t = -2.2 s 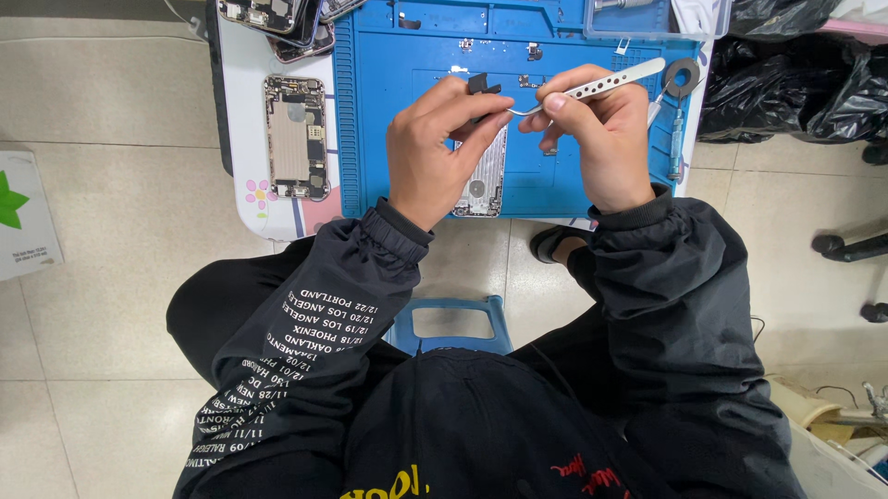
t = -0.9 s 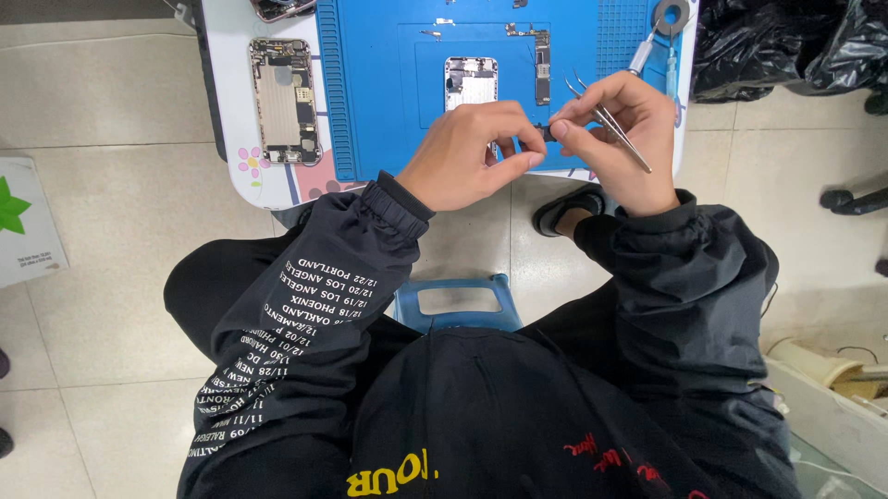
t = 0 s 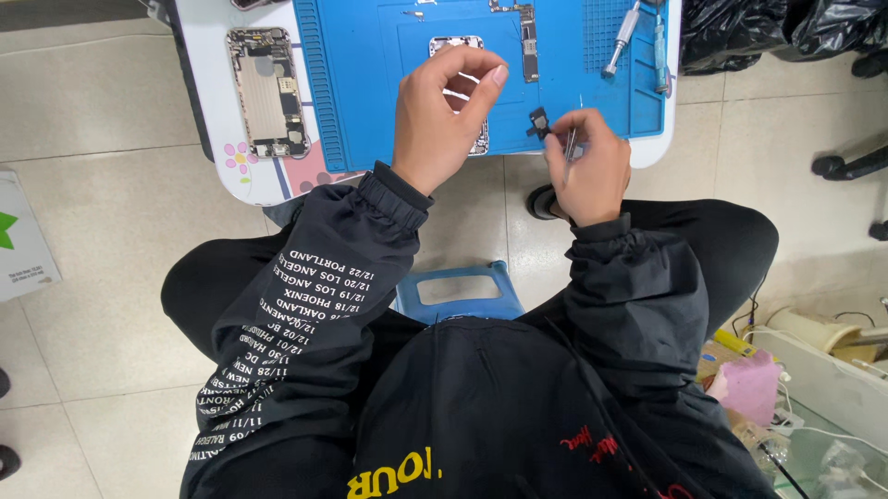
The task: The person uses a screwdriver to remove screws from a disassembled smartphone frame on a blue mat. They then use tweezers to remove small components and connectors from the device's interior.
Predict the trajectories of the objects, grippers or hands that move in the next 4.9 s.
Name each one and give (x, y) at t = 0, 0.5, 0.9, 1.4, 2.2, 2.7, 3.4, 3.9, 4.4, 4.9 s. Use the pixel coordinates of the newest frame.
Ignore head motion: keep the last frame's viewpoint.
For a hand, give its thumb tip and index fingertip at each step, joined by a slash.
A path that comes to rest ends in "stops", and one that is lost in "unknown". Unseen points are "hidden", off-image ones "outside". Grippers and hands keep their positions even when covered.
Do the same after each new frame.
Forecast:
curved metal tweezers: (572, 144) (561, 137) (553, 130) (549, 126) (611, 113) (641, 2) (605, 27) (607, 27) (599, 42) (593, 59)
small black speaker module: (540, 122) (537, 113) (534, 103) stops
left hand: (499, 73)/(505, 78) (481, 58)/(490, 60) (479, 60)/(487, 59) (482, 61)/(489, 60) (507, 81)/(512, 79) (470, 33)/(473, 49) (494, 59)/(491, 65) (503, 66)/(503, 74) (505, 54)/(501, 58) (505, 55)/(501, 55)
right hand: (555, 137)/(558, 130) (540, 128)/(551, 124) (533, 117)/(545, 118) (529, 113)/(540, 114) (580, 97)/(582, 67) outside (572, 28)/(563, 14) (577, 28)/(555, 25) (553, 43)/(548, 41) (542, 56)/(542, 52)

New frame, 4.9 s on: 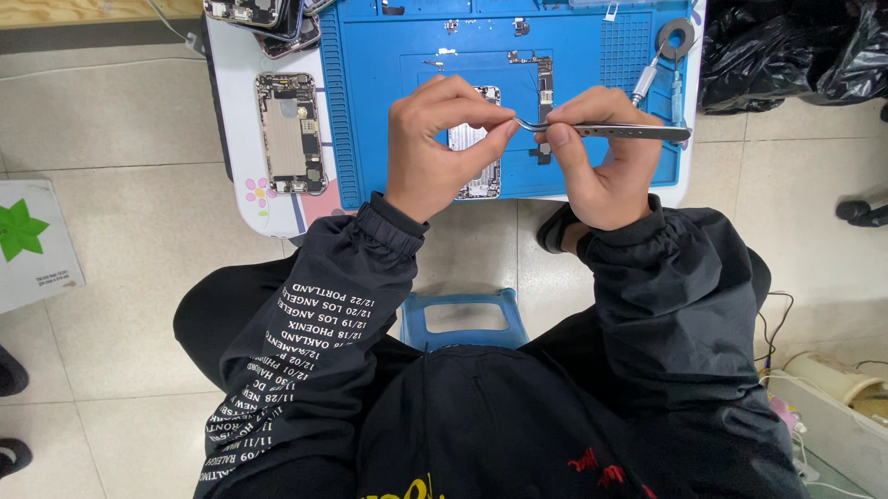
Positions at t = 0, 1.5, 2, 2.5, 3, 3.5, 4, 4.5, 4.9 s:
curved metal tweezers: (604, 130) (611, 111) (608, 109) (608, 128) (604, 136) (600, 136) (599, 135) (626, 126) (601, 163)
left hand: (518, 119)/(513, 121) (522, 130)/(528, 115) (522, 127)/(520, 124) (515, 118)/(516, 112) (518, 119)/(519, 115) (517, 119)/(519, 115) (518, 122)/(518, 113) (471, 148)/(460, 106) (475, 172)/(458, 119)
right hand: (554, 124)/(554, 119) (568, 114)/(559, 113) (569, 111)/(558, 114) (556, 122)/(564, 113) (549, 128)/(553, 126) (546, 127)/(552, 125) (547, 123)/(550, 124) (584, 117)/(586, 115) (573, 155)/(573, 150)

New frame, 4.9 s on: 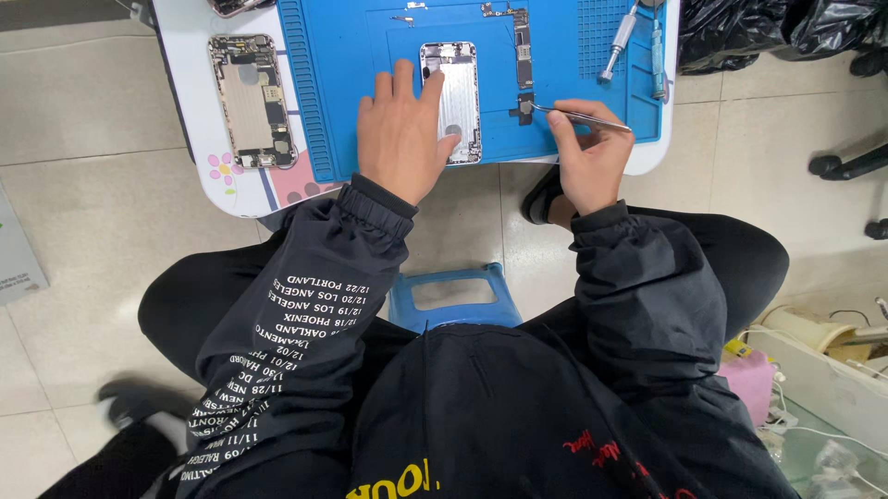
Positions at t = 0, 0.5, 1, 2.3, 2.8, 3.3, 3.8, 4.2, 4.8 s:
curved metal tweezers: (583, 118) (560, 112) (559, 111) outside (465, 37) stops
left hand: (453, 137)/(432, 80) (453, 141)/(431, 88) (453, 140)/(432, 89) (469, 132)/(432, 61) (463, 132)/(424, 68) (463, 135)/(426, 71) stops
right hand: (553, 111)/(553, 107) (533, 110)/(532, 105) (534, 111)/(532, 104) outside (437, 43)/(435, 31) stops

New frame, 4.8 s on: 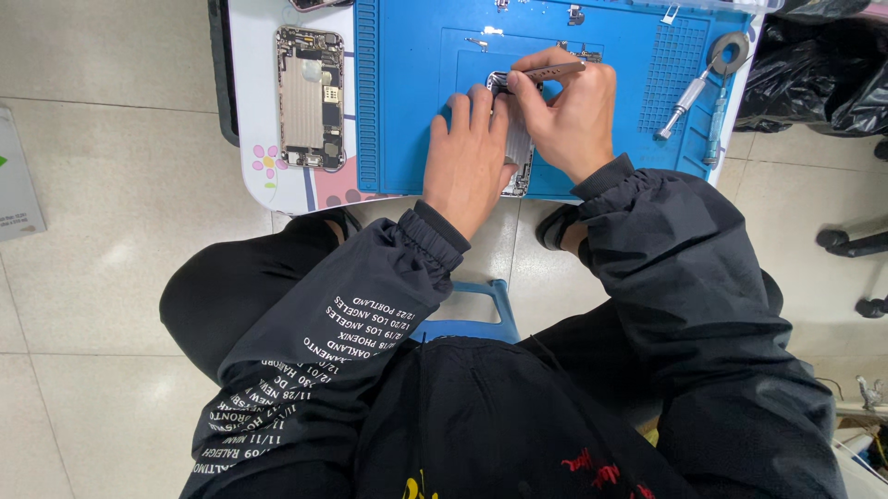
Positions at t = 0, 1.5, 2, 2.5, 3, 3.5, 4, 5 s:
curved metal tweezers: (542, 73) (547, 71) (551, 68) (547, 73) (548, 71) (543, 79) (546, 76) (602, 62)
left hand: (511, 161)/(490, 104) (512, 163)/(491, 101) (512, 163)/(491, 99) (512, 164)/(492, 98) (512, 164)/(493, 98) (512, 163)/(488, 103) (512, 164)/(491, 100) (513, 81)/(514, 82)
right hand: (512, 71)/(511, 71) (515, 70)/(513, 67) (516, 68)/(515, 70) (517, 70)/(513, 71) (517, 70)/(514, 68) (515, 79)/(511, 70) (515, 77)/(513, 67) (558, 69)/(555, 69)

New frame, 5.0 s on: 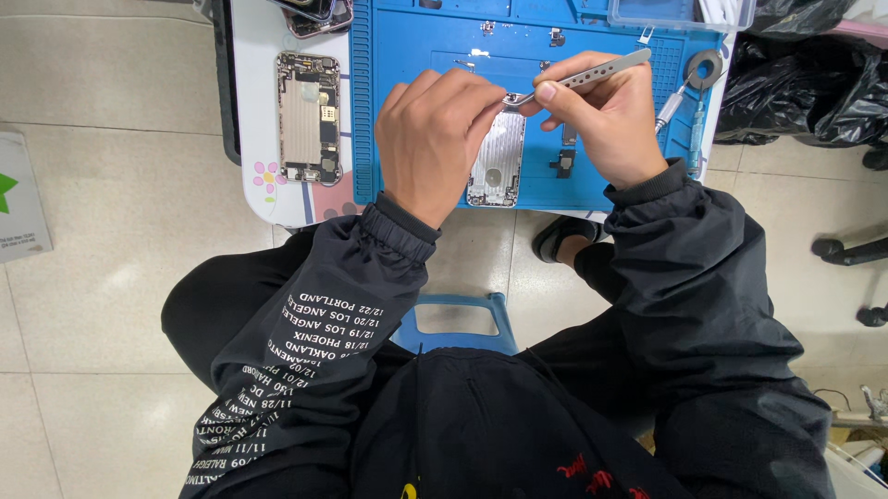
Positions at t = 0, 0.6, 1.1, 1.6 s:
curved metal tweezers: (580, 79) (596, 93) (589, 96) (589, 101)
right hand: (539, 85)/(536, 86) (548, 101)/(559, 84) (543, 105)/(548, 91) (542, 107)/(544, 95)

